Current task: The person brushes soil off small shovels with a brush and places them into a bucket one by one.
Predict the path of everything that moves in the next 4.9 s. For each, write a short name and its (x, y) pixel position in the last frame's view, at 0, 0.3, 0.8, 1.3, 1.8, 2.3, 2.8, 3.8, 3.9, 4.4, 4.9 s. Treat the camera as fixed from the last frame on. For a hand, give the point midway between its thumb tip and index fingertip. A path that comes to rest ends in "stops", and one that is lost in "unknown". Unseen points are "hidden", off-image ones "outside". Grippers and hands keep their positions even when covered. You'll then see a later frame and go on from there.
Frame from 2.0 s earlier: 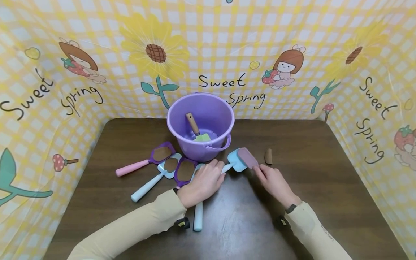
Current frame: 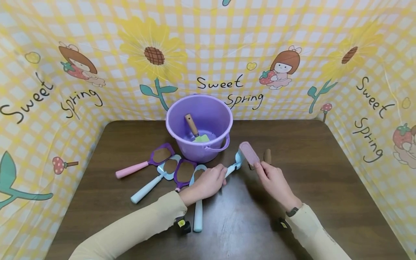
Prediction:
pink brush: (251, 155) (242, 161) (252, 156) (250, 156) (250, 156) (252, 156) (251, 156) (251, 157) (253, 156) (266, 150) (266, 153)
light blue square shovel: (235, 165) (234, 166) (234, 164) (234, 166) (234, 165) (234, 165) (234, 162) (234, 162) (235, 162) (245, 163) (221, 125)
left hand: (219, 171) (218, 172) (217, 172) (215, 175) (217, 174) (217, 173) (218, 171) (218, 172) (219, 172) (224, 171) (200, 134)
right hand: (250, 170) (242, 174) (249, 168) (247, 169) (246, 168) (247, 170) (246, 171) (246, 171) (247, 170) (261, 164) (261, 165)

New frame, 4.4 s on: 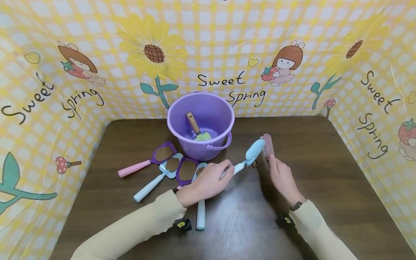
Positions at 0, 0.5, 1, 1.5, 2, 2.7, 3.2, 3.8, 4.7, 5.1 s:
pink brush: (268, 148) (269, 150) (268, 151) (268, 154) (267, 155) (266, 156) (266, 156) (264, 157) (262, 159) (257, 161)
light blue square shovel: (247, 161) (222, 124) (198, 127) (197, 134) (197, 133) (197, 135) (193, 131) stops
light blue pointed shovel: (202, 203) (202, 203) (202, 203) (202, 203) (202, 203) (202, 203) (202, 203) (202, 203) (207, 193) (215, 182)
brown soil clump: (200, 171) (200, 171) (200, 171) (200, 171) (200, 171) (200, 171) (200, 171) (200, 171) (213, 178) (223, 170)
left hand: (226, 169) (201, 133) (181, 126) (189, 128) (186, 126) (187, 120) (198, 157) (197, 197) (193, 198) (198, 186)
right hand: (263, 162) (263, 163) (262, 165) (263, 167) (263, 168) (263, 169) (262, 169) (260, 170) (259, 172) (254, 174)

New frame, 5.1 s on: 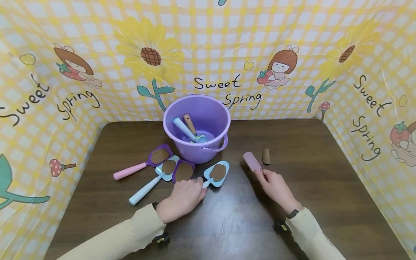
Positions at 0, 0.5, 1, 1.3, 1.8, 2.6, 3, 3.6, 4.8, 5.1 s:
pink brush: (253, 163) (251, 161) (237, 166) (233, 170) (235, 166) (235, 167) (237, 164) (236, 165) (239, 164) (236, 163)
light blue pointed shovel: (209, 182) (213, 172) (217, 171) stops
brown soil clump: (218, 172) (223, 163) (226, 166) (233, 161) hidden hidden hidden hidden hidden hidden
left hand: (194, 188) (196, 180) (204, 177) (207, 177) stops
right hand: (251, 176) (249, 172) (237, 178) (232, 181) (234, 177) (234, 178) (234, 176) stops

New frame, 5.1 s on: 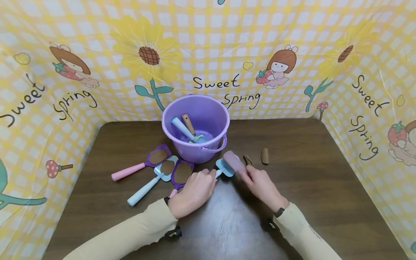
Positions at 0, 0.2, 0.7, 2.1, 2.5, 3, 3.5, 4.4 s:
pink brush: (235, 162) (235, 164) (239, 161) (238, 162) (239, 163) (235, 166) (235, 165) (246, 160)
right hand: (235, 174) (234, 176) (237, 173) (238, 173) (238, 175) (234, 177) (236, 176) (243, 172)

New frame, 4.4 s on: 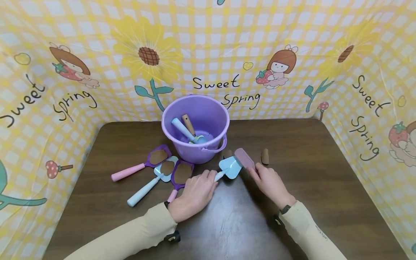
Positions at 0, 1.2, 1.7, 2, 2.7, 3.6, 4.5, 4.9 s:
pink brush: (246, 160) (242, 159) (241, 159) (247, 157) (244, 158) (251, 156) (260, 157) (262, 158)
light blue pointed shovel: (222, 173) (227, 174) (227, 173) (228, 172) (227, 171) (228, 170) (226, 156) (198, 127)
left hand: (209, 179) (211, 179) (210, 179) (210, 180) (210, 178) (211, 178) (206, 163) (181, 132)
right hand: (243, 172) (241, 174) (239, 173) (243, 171) (243, 174) (248, 170) (257, 169) (259, 171)

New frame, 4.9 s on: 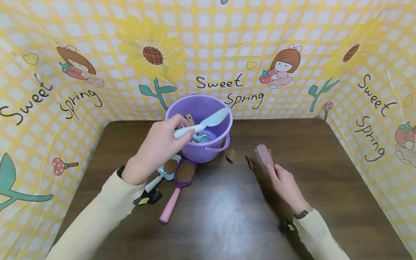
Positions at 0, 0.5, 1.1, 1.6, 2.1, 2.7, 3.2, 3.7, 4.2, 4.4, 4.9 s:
pink brush: (265, 157) (264, 159) (262, 159) (262, 160) (261, 161) (261, 161) (260, 161) (259, 162) (257, 163) (254, 163) (248, 164)
light blue pointed shovel: (202, 126) (197, 131) (197, 135) (194, 137) stops
purple shovel with pink handle: (179, 186) (179, 186) (179, 186) (179, 186) (179, 186) (179, 186) (182, 184) (183, 187) (197, 185) (203, 185) (215, 175)
left hand: (185, 131) (188, 130) (191, 129) (186, 128) (179, 136) (173, 187) (172, 195) (170, 194) (181, 192) (188, 187) (198, 181)
right hand: (262, 170) (261, 171) (260, 172) (259, 172) (259, 173) (259, 174) (257, 174) (256, 175) (254, 175) (252, 176) (246, 176)

